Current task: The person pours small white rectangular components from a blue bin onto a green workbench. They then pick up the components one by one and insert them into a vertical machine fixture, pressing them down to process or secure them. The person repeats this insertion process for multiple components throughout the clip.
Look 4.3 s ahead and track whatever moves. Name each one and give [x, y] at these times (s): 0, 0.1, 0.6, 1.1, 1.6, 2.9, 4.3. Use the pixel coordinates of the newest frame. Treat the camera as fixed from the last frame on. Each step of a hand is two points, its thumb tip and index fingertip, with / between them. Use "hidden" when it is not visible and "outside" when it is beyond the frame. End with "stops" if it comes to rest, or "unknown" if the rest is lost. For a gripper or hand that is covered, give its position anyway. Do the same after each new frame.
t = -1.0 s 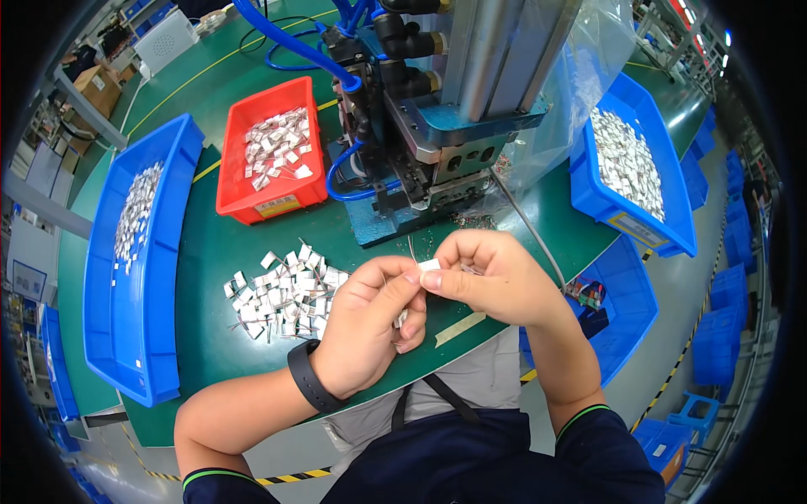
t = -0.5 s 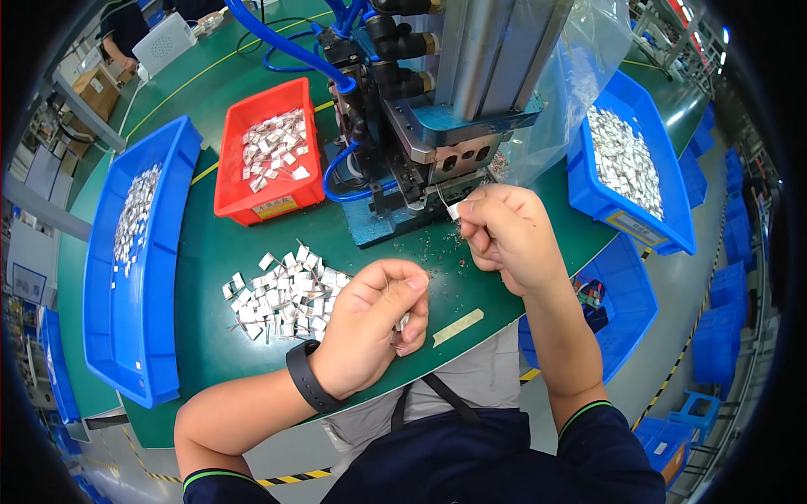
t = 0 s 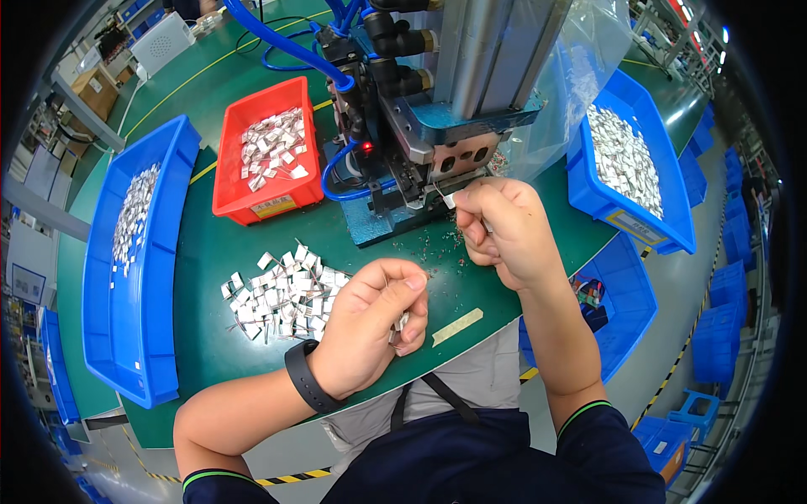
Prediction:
small white component with wire leads: [450, 200] [449, 200] [432, 260] [418, 267] hidden hidden hidden
small white component with wire leads: hidden hidden hidden hidden hidden [428, 208] [413, 262]
small bunch of white components: hidden hidden hidden hidden [438, 270] hidden [456, 259]
left hand: [412, 280]/[421, 279] [412, 280]/[421, 279] [407, 272]/[419, 265] [396, 266]/[415, 260] [385, 256]/[419, 252] [401, 267]/[420, 267] [401, 267]/[411, 264]
right hand: [462, 196]/[468, 218] [462, 196]/[468, 218] [440, 252]/[455, 273] [426, 263]/[437, 270] [403, 285]/[397, 287] [443, 201]/[440, 226] [420, 264]/[430, 265]

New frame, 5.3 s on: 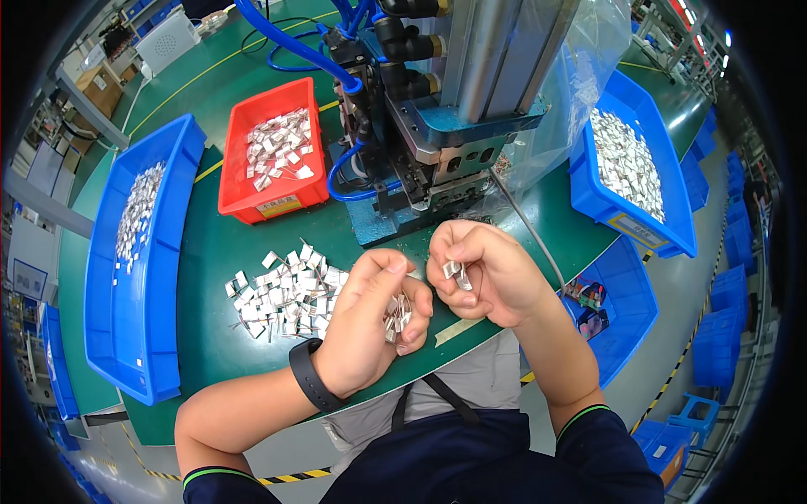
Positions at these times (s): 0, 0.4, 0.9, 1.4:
small bunch of white components: [456, 273] [456, 282] [475, 251] hidden
left hand: [393, 261]/[410, 263] [394, 261]/[412, 266] [418, 283]/[427, 285] [383, 265]/[389, 264]
right hand: [444, 250]/[445, 260] [417, 301]/[417, 296] [436, 261]/[436, 265] [412, 274]/[419, 281]

